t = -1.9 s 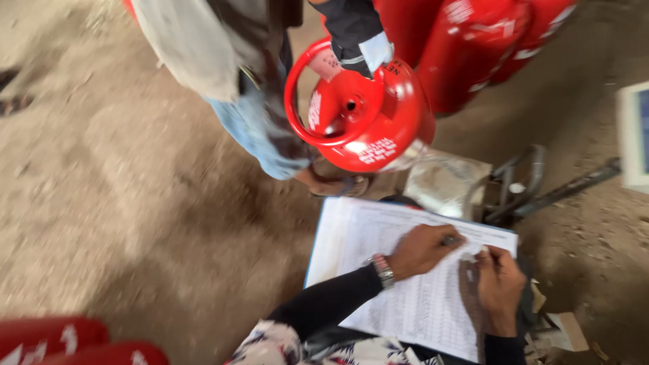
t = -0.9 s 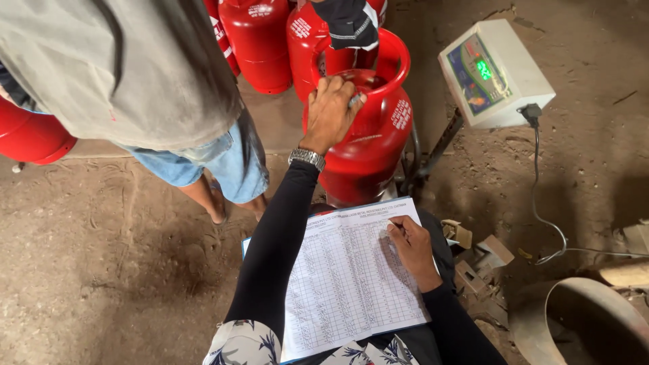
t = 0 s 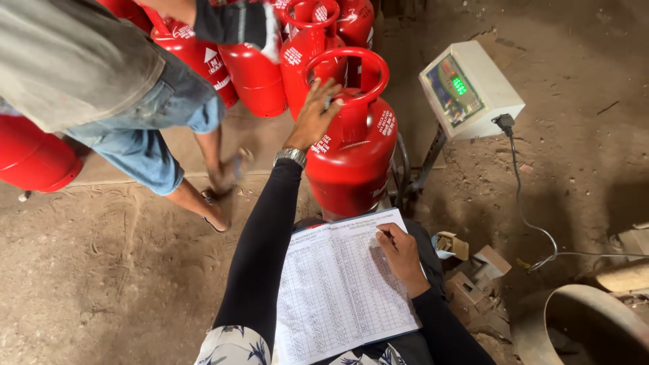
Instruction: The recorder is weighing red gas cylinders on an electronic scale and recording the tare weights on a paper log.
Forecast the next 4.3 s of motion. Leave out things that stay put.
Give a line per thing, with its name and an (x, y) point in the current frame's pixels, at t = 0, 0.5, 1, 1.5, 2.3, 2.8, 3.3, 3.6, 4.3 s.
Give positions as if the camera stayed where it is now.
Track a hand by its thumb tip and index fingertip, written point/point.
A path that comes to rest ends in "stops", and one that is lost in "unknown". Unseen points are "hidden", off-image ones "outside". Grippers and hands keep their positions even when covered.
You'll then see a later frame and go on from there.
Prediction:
paper log in blue folder: (335, 289) (327, 293) (321, 288) (326, 268) (329, 267) (300, 277) (333, 277) stops
black pen: (328, 103) (330, 238) (330, 240) (329, 243) (333, 242) (331, 232) (354, 279) (377, 288) (417, 279)
small white chalk piece: (379, 230) (379, 233) (379, 230) (393, 211) (370, 125) (360, 201) hidden hidden hidden
left hand: (340, 101)/(337, 88) (341, 233)/(350, 243) (342, 236)/(348, 243) (342, 239)/(347, 248) (343, 236)/(346, 247) (338, 229)/(346, 225) (339, 262)/(358, 267) (306, 299)/(296, 293) (367, 299)/(368, 295)
right hand: (377, 233)/(378, 229) (379, 237)/(376, 229) (380, 236)/(376, 228) (393, 217)/(390, 207) (372, 128)/(373, 127) (362, 206)/(365, 203) (346, 287)/(346, 281) (373, 287)/(381, 285) (407, 283)/(402, 269)

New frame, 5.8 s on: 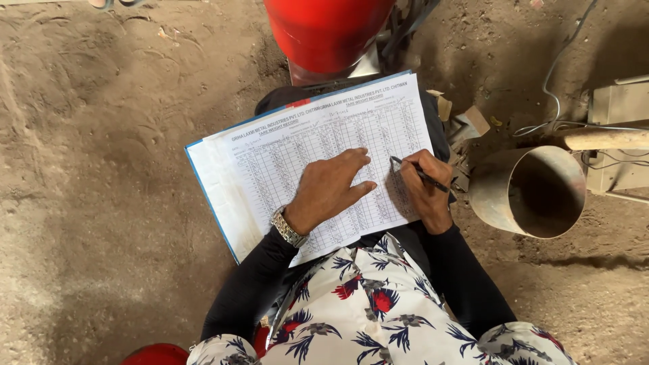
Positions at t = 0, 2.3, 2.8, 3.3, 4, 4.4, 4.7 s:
paper log in blue folder: (312, 170) (270, 187) (290, 187) (307, 174) (309, 180) (303, 190) (302, 199)
black pen: (422, 175) (332, 134) (341, 131) (351, 128) (355, 140) (352, 150) (353, 152)
small white chalk piece: hidden hidden hidden hidden (379, 111) (371, 119) (370, 124)
left hand: (372, 188)/(367, 160) (343, 139)/(341, 134) (362, 136)/(359, 127) (364, 136)/(362, 126) (364, 152)/(353, 150) (362, 163)/(352, 153) (362, 164)/(351, 155)

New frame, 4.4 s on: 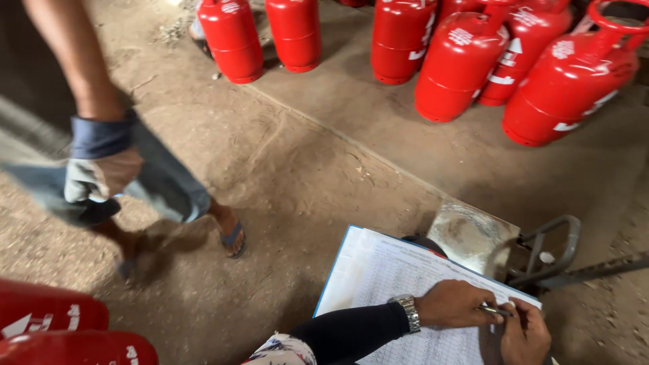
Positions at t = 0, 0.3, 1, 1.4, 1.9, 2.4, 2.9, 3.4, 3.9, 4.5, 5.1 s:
paper log in blue folder: (418, 306) (416, 311) (420, 317) (420, 316) (423, 317) (420, 317) (421, 317) (422, 318) (422, 319) (414, 309) (437, 307)
black pen: (494, 309) (495, 311) (497, 316) (499, 317) (502, 313) (533, 232) (565, 149) (564, 151) (538, 150) (460, 267) (465, 278)
small white chalk piece: (511, 304) (511, 306) (513, 305) (515, 305) (519, 302) (515, 299) (510, 298) (507, 297) (508, 296) (522, 303) (609, 215)
left hand: (499, 324)/(489, 312) (500, 324)/(488, 312) (503, 330)/(494, 315) (504, 331)/(498, 316) (507, 327)/(500, 313) (500, 260)/(503, 258) (579, 154)/(574, 147) (581, 158)/(586, 147) (562, 152)/(571, 130) (475, 270)/(470, 280) (483, 282)/(477, 287)
right hand: (510, 306)/(510, 303) (510, 309)/(510, 301) (512, 308)/(512, 301) (514, 307)/(513, 301) (518, 303)/(516, 297) (513, 302)/(512, 296) (506, 300)/(506, 296) (505, 299)/(504, 296) (506, 299)/(508, 292) (519, 307)/(521, 295) (607, 216)/(613, 213)

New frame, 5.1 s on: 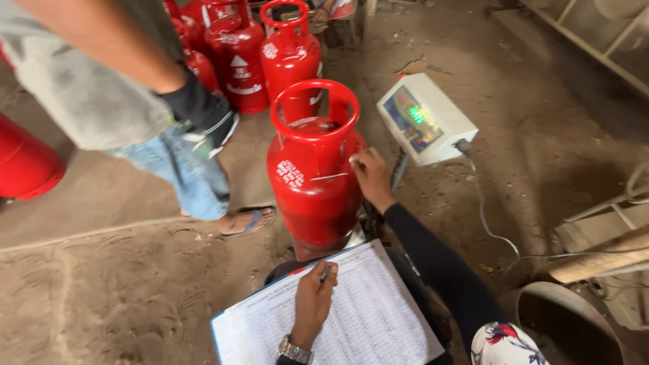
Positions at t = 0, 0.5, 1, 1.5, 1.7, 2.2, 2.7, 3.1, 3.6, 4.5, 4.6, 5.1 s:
paper log in blue folder: (327, 316) (327, 326) (327, 347) (331, 324) (329, 325) (330, 328) (338, 329) (337, 329) (335, 328) stops
black pen: (324, 274) (327, 278) (306, 278) (409, 336) (442, 352) outside outside (363, 342) (317, 325) (318, 321) stops
small white chalk piece: (353, 160) (344, 160) (337, 230) (357, 336) (345, 335) (316, 331) hidden hidden hidden hidden hidden hidden
left hand: (334, 266)/(337, 271) (336, 270)/(336, 276) (319, 272)/(331, 265) (352, 312)/(371, 319) (368, 333)/(358, 318) (340, 322)/(323, 298) (310, 331)/(302, 315) (272, 344)/(263, 323) (266, 345)/(248, 319) stops
right hand: (353, 162)/(353, 158) (346, 167)/(347, 167) (337, 233)/(340, 231) (393, 331)/(398, 326) (426, 343)/(432, 316) outside/(358, 340) outside/(349, 351) (364, 346)/(344, 325) (302, 322)/(304, 320) (304, 314)/(306, 319) stops

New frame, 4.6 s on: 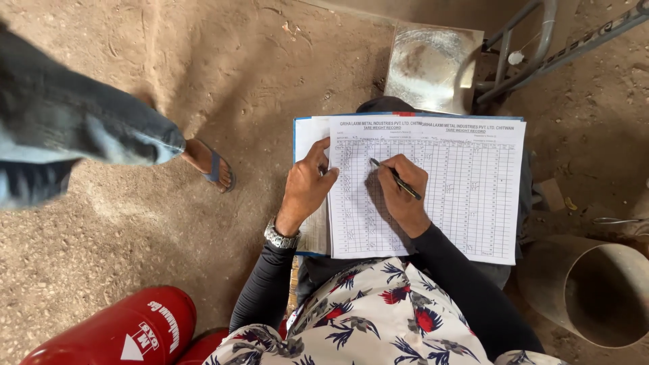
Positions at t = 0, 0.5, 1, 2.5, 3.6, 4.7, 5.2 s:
paper log in blue folder: (408, 188) (408, 188) (406, 190) (376, 172) (380, 191) (376, 183) (373, 168)
black pen: (396, 179) (397, 179) (409, 177) hidden outside (396, 56) (393, 140)
small white chalk piece: hidden hidden hidden hidden (454, 139) (453, 135) (477, 131)
left hand: (334, 170)/(329, 137) (335, 172)/(329, 139) (336, 172)/(324, 134) (400, 138)/(407, 139) outside (417, 45)/(424, 60) (414, 136)/(411, 145)
right hand: (383, 165)/(383, 171) (385, 165)/(386, 173) (393, 165)/(392, 171) (443, 137)/(448, 133) (450, 143)/(451, 139) (454, 141)/(451, 131) (478, 138)/(478, 123)

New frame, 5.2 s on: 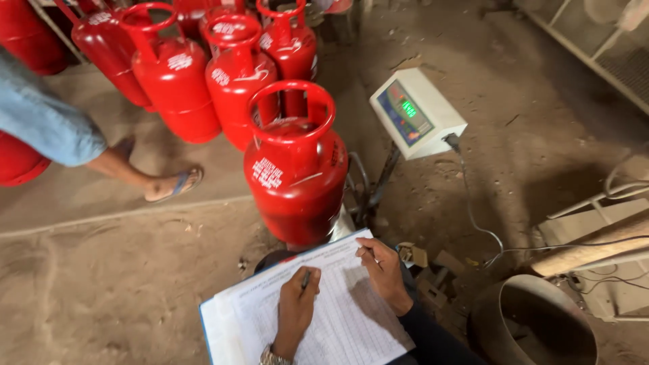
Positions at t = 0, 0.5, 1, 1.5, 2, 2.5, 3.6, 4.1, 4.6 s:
paper log in blue folder: (306, 309) (323, 316) (327, 324) (322, 309) (322, 309) (325, 311) (330, 308) stops
black pen: (305, 280) (320, 285) (322, 282) (322, 288) (352, 317) (354, 319) (367, 319) stops
small white chalk piece: (360, 245) (334, 168) (332, 167) (329, 282) hidden hidden hidden hidden hidden
left hand: (317, 270)/(321, 277) (330, 276)/(329, 281) (333, 277)/(329, 280) (313, 270)/(333, 261) (293, 340)/(288, 331) (279, 351)/(276, 357) (336, 298)/(326, 256) stops
right hand: (363, 250)/(358, 239) (335, 172)/(334, 167) (338, 168)/(335, 165) (335, 282)/(332, 275) (342, 322)/(353, 313) (344, 329)/(337, 313) (355, 314)/(351, 307) (352, 314)/(354, 315) (354, 312)/(356, 315)

